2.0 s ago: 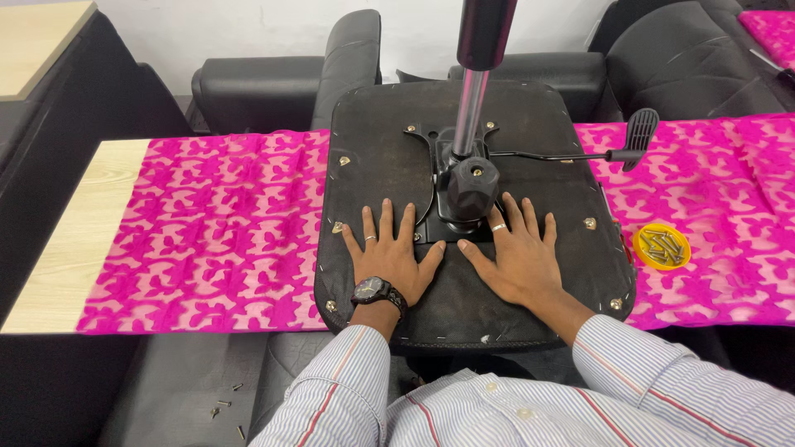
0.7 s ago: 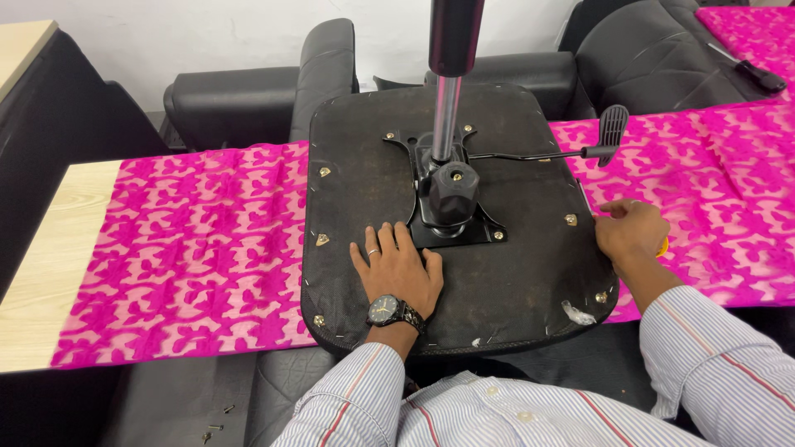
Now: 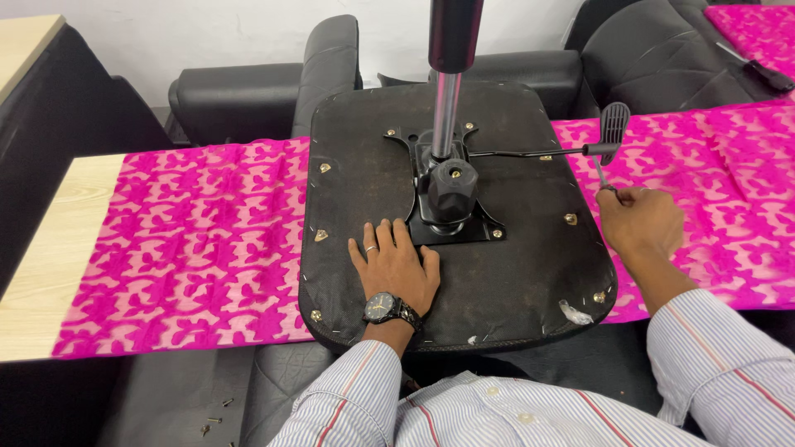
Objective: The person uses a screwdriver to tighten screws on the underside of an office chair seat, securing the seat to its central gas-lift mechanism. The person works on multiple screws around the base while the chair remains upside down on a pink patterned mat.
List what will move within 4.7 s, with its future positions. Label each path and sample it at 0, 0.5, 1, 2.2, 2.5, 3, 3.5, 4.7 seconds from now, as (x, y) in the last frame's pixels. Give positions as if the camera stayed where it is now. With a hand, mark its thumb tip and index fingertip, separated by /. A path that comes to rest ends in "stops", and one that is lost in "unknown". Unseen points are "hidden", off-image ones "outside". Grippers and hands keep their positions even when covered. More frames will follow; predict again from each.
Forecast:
red and black screwdriver: (609, 192) (557, 215) (461, 233) (389, 192) (386, 189) (371, 191) (363, 192) (411, 156)
left hand: (422, 251)/(394, 222) (414, 246)/(393, 223) (405, 251)/(389, 226) (395, 239)/(393, 230) stops
right hand: (602, 194)/(616, 198) (560, 220)/(559, 215) (472, 257)/(478, 232) (389, 193)/(397, 129) (386, 195)/(390, 129) (376, 190)/(364, 127) (362, 194)/(348, 141) (428, 118)/(424, 60)

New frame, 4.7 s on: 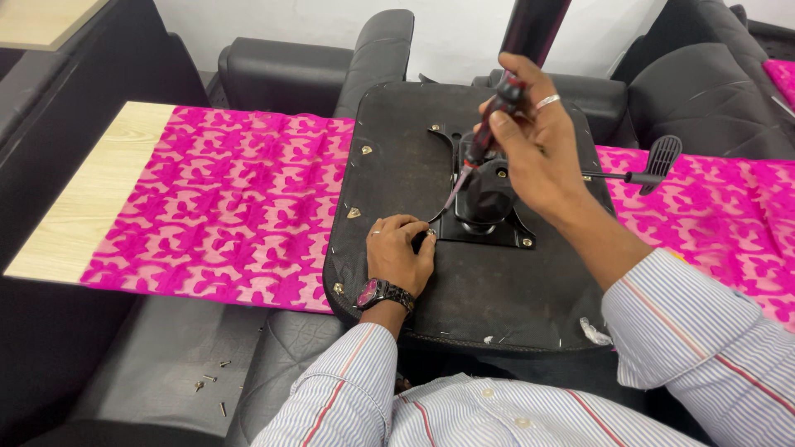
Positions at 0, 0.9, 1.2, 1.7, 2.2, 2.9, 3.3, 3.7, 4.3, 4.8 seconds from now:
red and black screwdriver: (477, 149) (456, 176) (452, 174) (431, 179) (429, 186) (422, 185) (425, 179) (459, 176) (467, 173) (589, 169)
left hand: (431, 236)/(425, 228) (430, 241)/(422, 231) (427, 241)/(421, 232) (431, 239)/(422, 232) (428, 241)/(421, 233) (426, 239)/(418, 227) (425, 237)/(416, 225) (410, 240)/(410, 232) (418, 236)/(408, 240) (439, 248)/(430, 247)
right hand: (495, 116)/(502, 58) (457, 163)/(469, 113) (454, 158)/(467, 110) (424, 176)/(428, 126) (423, 181)/(419, 139) (413, 178)/(410, 132) (420, 171)/(414, 129) (469, 156)/(476, 114) (488, 142)/(501, 104) (645, 135)/(665, 113)

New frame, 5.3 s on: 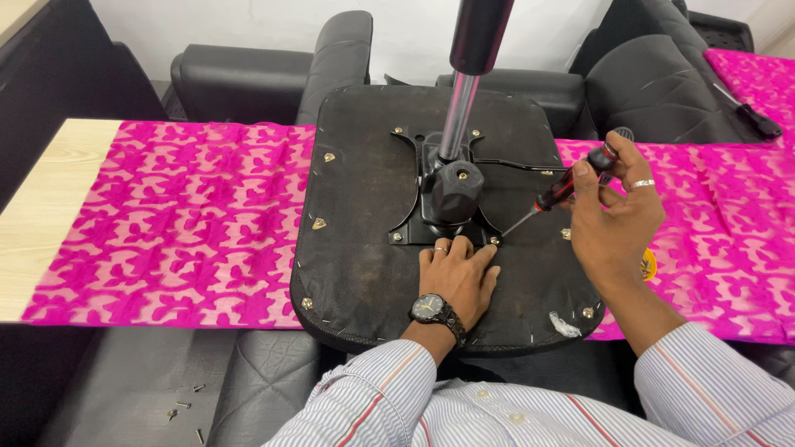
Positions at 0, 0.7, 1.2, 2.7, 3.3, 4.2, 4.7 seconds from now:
red and black screwdriver: (553, 196) (538, 195) stops
left hand: (496, 271)/(494, 250) (500, 272)/(497, 251) (498, 272)/(495, 251) (498, 268)/(497, 246) (497, 270)/(496, 248) (495, 263)/(495, 244) (504, 243)/(496, 236)
right hand: (580, 164)/(609, 133) (545, 172)/(569, 136) (547, 172)/(575, 133) (528, 168)/(555, 132) (539, 171)/(554, 136) (546, 169)/(564, 133) (546, 173)/(564, 139)

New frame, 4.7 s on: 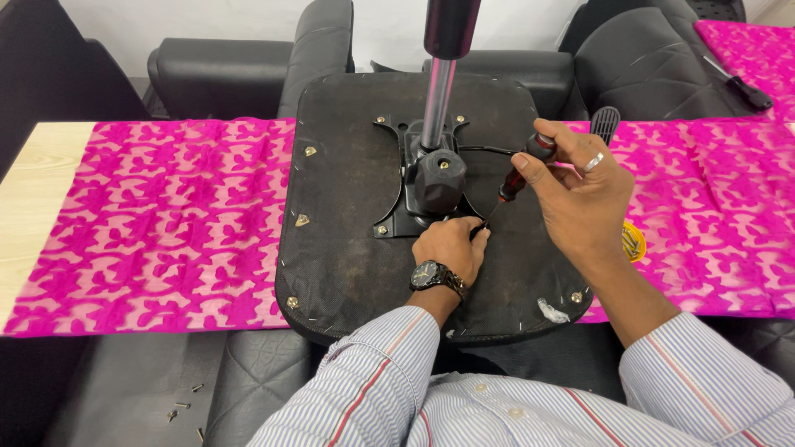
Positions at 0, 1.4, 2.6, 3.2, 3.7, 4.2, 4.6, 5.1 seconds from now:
right hand: (521, 161)/(538, 126) (520, 158)/(531, 119) (537, 164)/(553, 131) (524, 164)/(533, 119) (522, 166)/(539, 124) (524, 178)/(558, 136) (515, 176)/(548, 133) (513, 169)/(539, 126)

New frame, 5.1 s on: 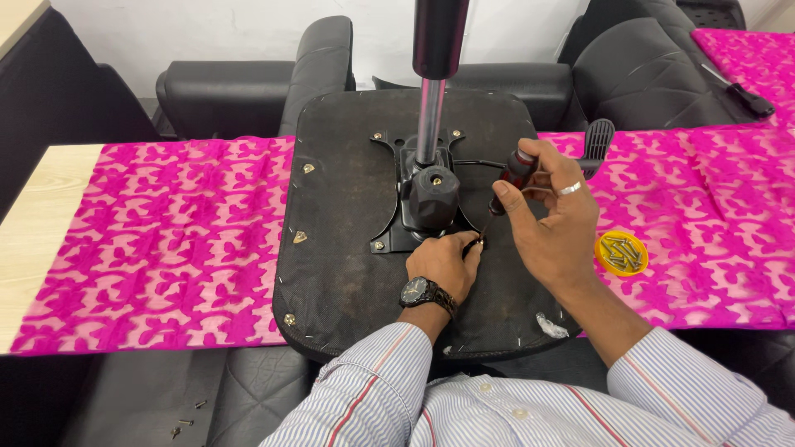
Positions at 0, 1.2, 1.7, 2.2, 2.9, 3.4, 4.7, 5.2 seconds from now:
right hand: (500, 188)/(523, 145) (496, 179)/(511, 141) (502, 175)/(509, 136) (511, 170)/(519, 127) (508, 171)/(527, 131) (504, 175)/(527, 134) (504, 173)/(523, 134) (498, 172)/(517, 133)

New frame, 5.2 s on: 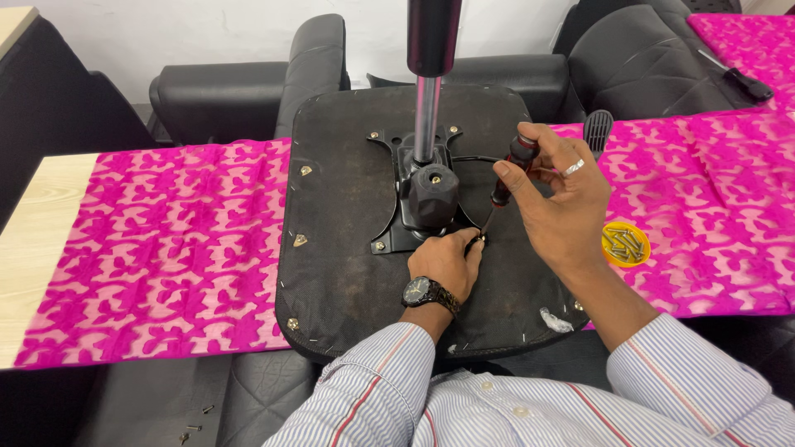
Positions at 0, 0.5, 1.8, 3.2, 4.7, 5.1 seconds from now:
right hand: (500, 167)/(518, 127) (507, 167)/(527, 129) (512, 161)/(530, 124) (508, 163)/(525, 122) (517, 162)/(530, 121) (527, 161)/(540, 124)

